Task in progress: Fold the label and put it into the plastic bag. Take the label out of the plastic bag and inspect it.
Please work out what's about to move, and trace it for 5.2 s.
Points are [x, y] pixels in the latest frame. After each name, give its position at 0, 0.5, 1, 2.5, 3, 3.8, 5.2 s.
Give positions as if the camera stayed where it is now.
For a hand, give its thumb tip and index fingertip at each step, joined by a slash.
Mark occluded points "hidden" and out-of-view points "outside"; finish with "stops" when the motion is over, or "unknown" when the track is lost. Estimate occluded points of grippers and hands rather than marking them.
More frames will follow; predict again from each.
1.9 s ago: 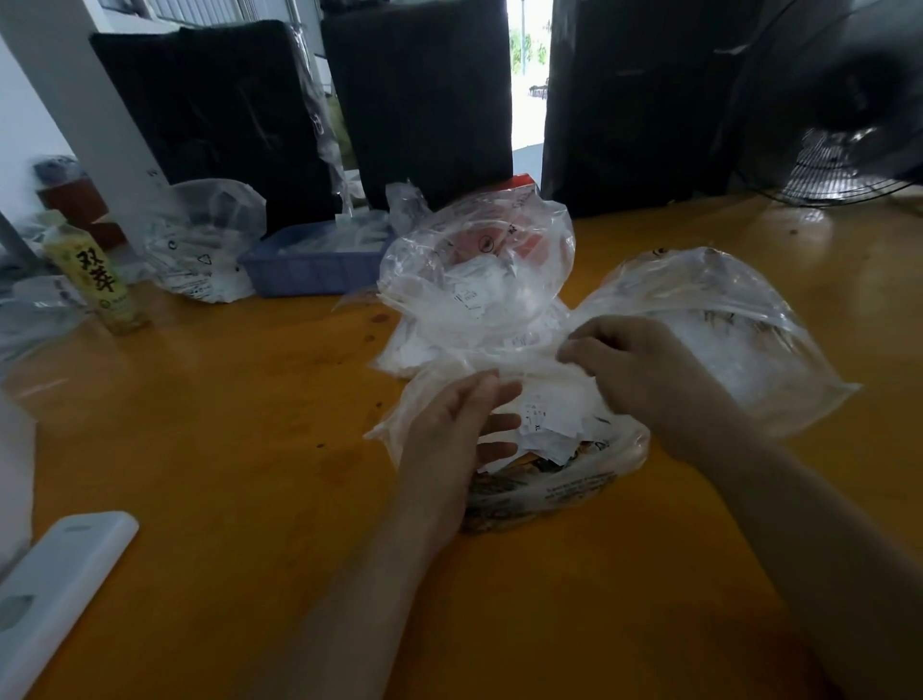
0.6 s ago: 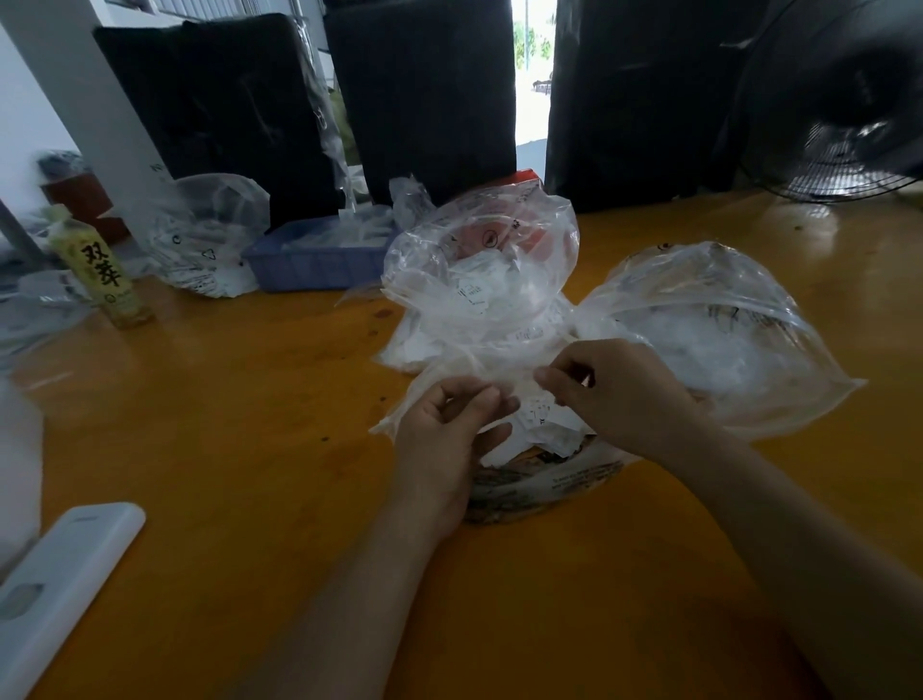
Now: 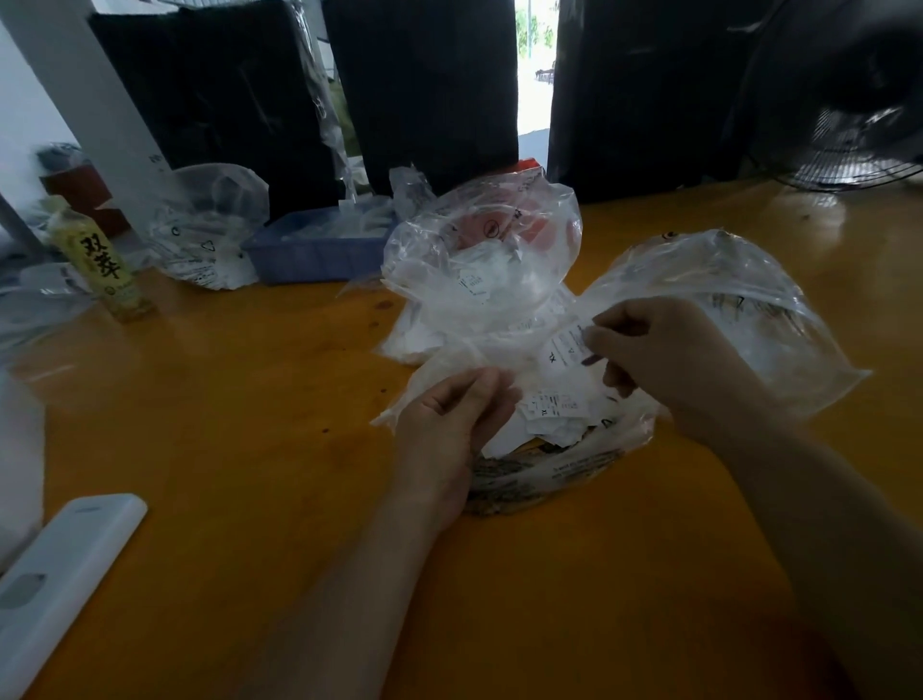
white printed size label: [568, 348] [555, 334] [541, 354] hidden hidden hidden hidden
small clear plastic pouch: hidden hidden hidden hidden hidden [576, 338] [513, 382]
left hand: [492, 378]/[500, 374] [487, 373]/[499, 373] [486, 372]/[497, 374] [466, 361]/[497, 364] [491, 377]/[520, 387] [479, 344]/[517, 357] [503, 378]/[509, 380]
right hand: [586, 332]/[584, 339] [580, 329]/[580, 328] [561, 347]/[562, 347] [628, 316]/[634, 346] [677, 371]/[697, 372] [582, 314]/[584, 361] [521, 362]/[533, 386]

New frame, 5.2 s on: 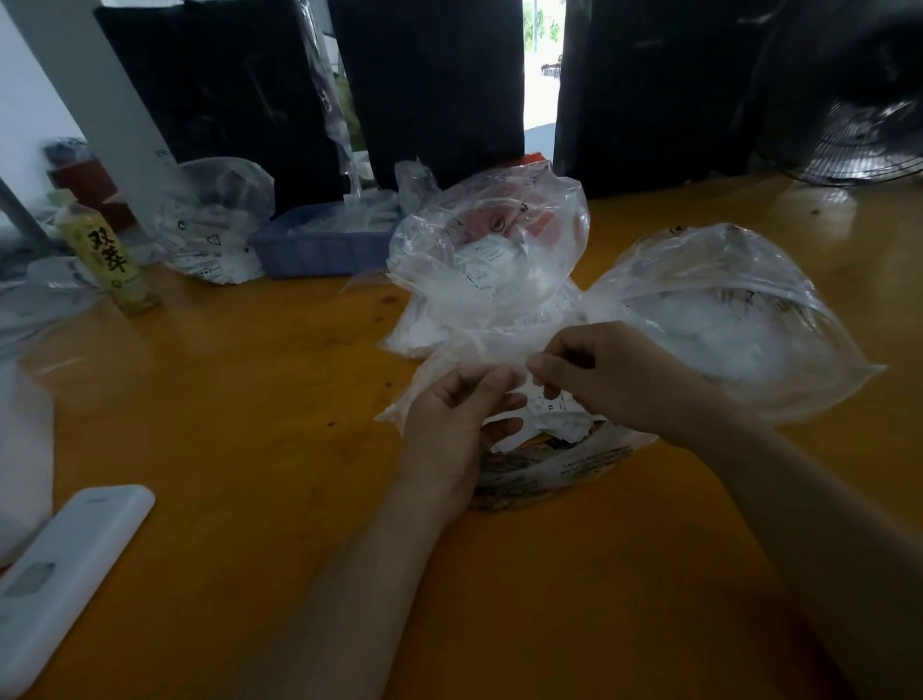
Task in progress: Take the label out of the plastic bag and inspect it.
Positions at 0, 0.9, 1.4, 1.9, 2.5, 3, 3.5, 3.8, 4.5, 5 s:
white printed size label: hidden hidden hidden [563, 344] [564, 319] [547, 338] [536, 363] [535, 373] [537, 378] [539, 381]
small clear plastic pouch: [519, 375] [512, 371] [498, 387] [509, 382] [514, 385] [515, 381] [512, 383] [512, 388] [514, 395] [514, 398]
left hand: [510, 372]/[515, 374] [505, 356]/[508, 361] [494, 367]/[501, 361] [497, 366]/[507, 368] [509, 380]/[514, 369] [517, 389]/[515, 367] [510, 383]/[507, 366] [512, 381]/[507, 364] [517, 387]/[514, 370] [518, 385]/[511, 371]
right hand: [528, 356]/[540, 380] [523, 352]/[533, 378] [555, 405]/[558, 381] [552, 320]/[553, 359] [570, 316]/[562, 311] [552, 333]/[552, 326] [549, 351]/[540, 351] [546, 351]/[528, 342] [545, 367]/[536, 347] [548, 368]/[545, 351]

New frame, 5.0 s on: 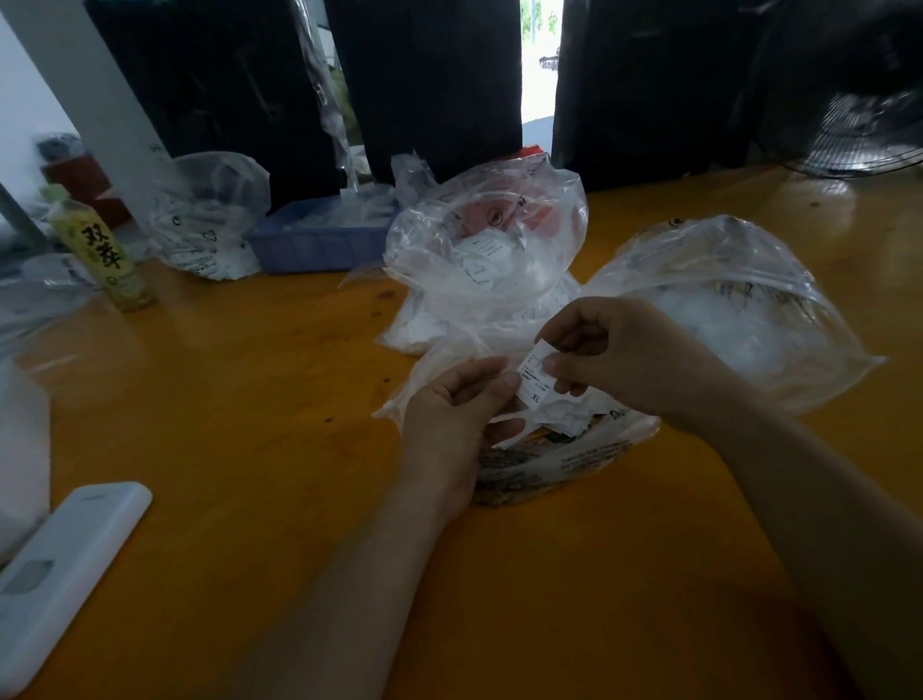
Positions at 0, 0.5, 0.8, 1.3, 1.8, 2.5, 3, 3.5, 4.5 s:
white printed size label: [537, 375] [510, 394] hidden hidden hidden hidden hidden hidden hidden
small clear plastic pouch: hidden hidden hidden hidden hidden hidden [529, 354] [512, 365] [499, 376]
left hand: [515, 380]/[509, 366] [507, 371]/[502, 361] [473, 346]/[502, 356] [464, 355]/[509, 368] [546, 431]/[551, 415] [490, 374]/[512, 371] [513, 357]/[526, 345] [496, 358]/[506, 366] [498, 374]/[496, 360]
right hand: [546, 362]/[543, 345] [507, 367]/[518, 373] [536, 272]/[536, 266] [564, 254]/[558, 272] [697, 354]/[701, 363] [677, 307]/[700, 345] [550, 322]/[524, 335] [530, 337]/[547, 370] [552, 343]/[559, 362]

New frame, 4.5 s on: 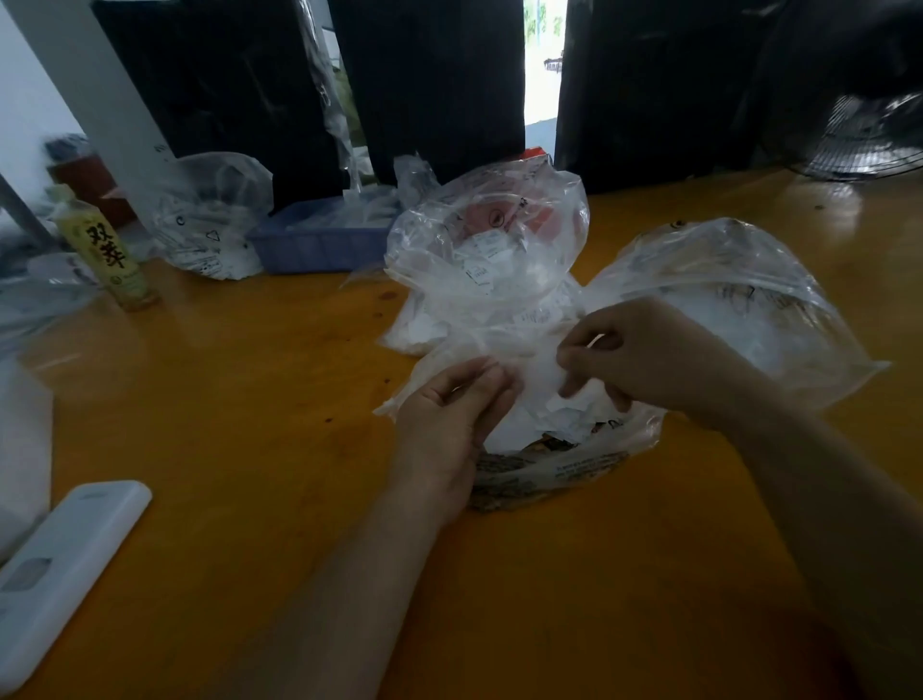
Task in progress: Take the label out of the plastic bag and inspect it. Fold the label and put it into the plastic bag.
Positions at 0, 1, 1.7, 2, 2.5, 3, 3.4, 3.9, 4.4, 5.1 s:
white printed size label: [551, 369] [542, 339] [535, 372] [514, 382] [499, 358] [478, 275] stops
small clear plastic pouch: [499, 378] [501, 378] [512, 382] [512, 385] [496, 358] [478, 275] stops
small clear plastic pouch: hidden hidden hidden hidden hidden hidden hidden [621, 326] [532, 365] [512, 362]
left hand: [497, 375]/[496, 361] [500, 372]/[508, 361] [516, 379]/[518, 363] [504, 369]/[506, 357] [488, 354]/[495, 347] [483, 350]/[502, 351] [486, 358]/[511, 360] [485, 357]/[510, 362] [510, 359]/[527, 363] [502, 362]/[509, 364]
right hand: [552, 345]/[559, 364] [565, 323]/[556, 310] [547, 354]/[530, 343] [528, 351]/[527, 351] [507, 339]/[507, 317] [536, 239]/[536, 248] [694, 362]/[705, 358] [628, 315]/[649, 354] [540, 331]/[532, 388] [539, 338]/[539, 366]

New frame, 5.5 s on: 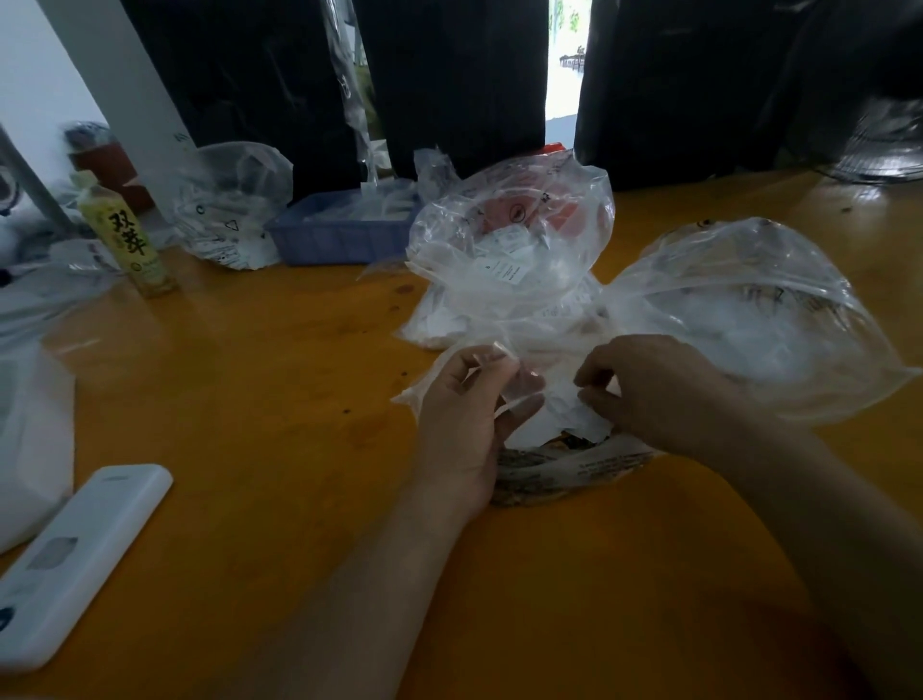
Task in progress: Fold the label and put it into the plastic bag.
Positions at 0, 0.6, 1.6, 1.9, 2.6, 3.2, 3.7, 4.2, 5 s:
white printed size label: hidden [585, 341] [571, 318] [564, 325] [561, 338] [552, 371] [539, 387] [506, 269] [506, 269]
small clear plastic pouch: [511, 377] [517, 373] [534, 371] [537, 373] [539, 375] [538, 385] [535, 388] [506, 269] [506, 269]
left hand: [516, 361]/[511, 364] [522, 361]/[520, 362] [547, 379]/[548, 358] [553, 385]/[549, 360] [545, 378]/[540, 366] [536, 372]/[534, 360] [535, 368]/[536, 358] [481, 344]/[520, 352] [502, 358]/[539, 375]
right hand: [577, 383]/[572, 372] [614, 312]/[608, 341] [588, 321]/[592, 308] [584, 326]/[587, 313] [582, 329]/[586, 320] [573, 337]/[569, 334] [554, 361]/[549, 360] [544, 219]/[548, 222] [734, 353]/[727, 365]

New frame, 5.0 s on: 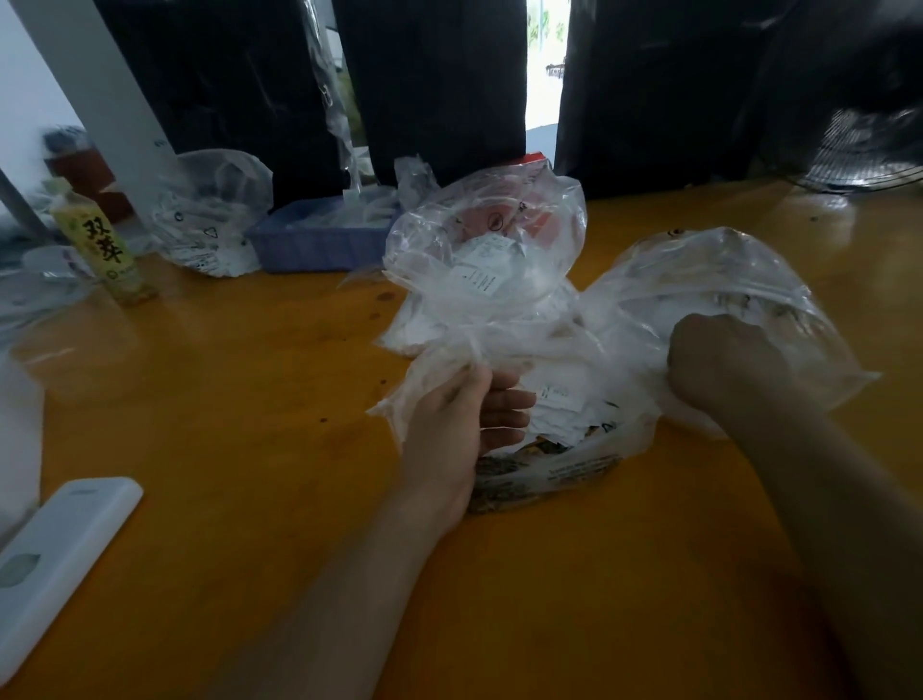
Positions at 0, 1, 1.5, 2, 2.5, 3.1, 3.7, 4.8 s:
white printed size label: hidden hidden hidden hidden [563, 339] [520, 353] [522, 371] [525, 373]
small clear plastic pouch: hidden [516, 371] [482, 376] [483, 374] [499, 377] [508, 385] [508, 389] [508, 395]
left hand: [477, 365]/[513, 382] [499, 368]/[509, 368] [487, 371]/[478, 370] [488, 362]/[491, 366] [508, 366]/[515, 362] [532, 394]/[530, 383] [521, 397]/[522, 383] [512, 377]/[506, 372]
right hand: [704, 359]/[697, 371] [532, 354]/[536, 367] [566, 393]/[570, 398] [555, 364]/[559, 379] [557, 320]/[568, 352] [533, 352]/[533, 342] [543, 355]/[536, 350] [533, 345]/[540, 338]

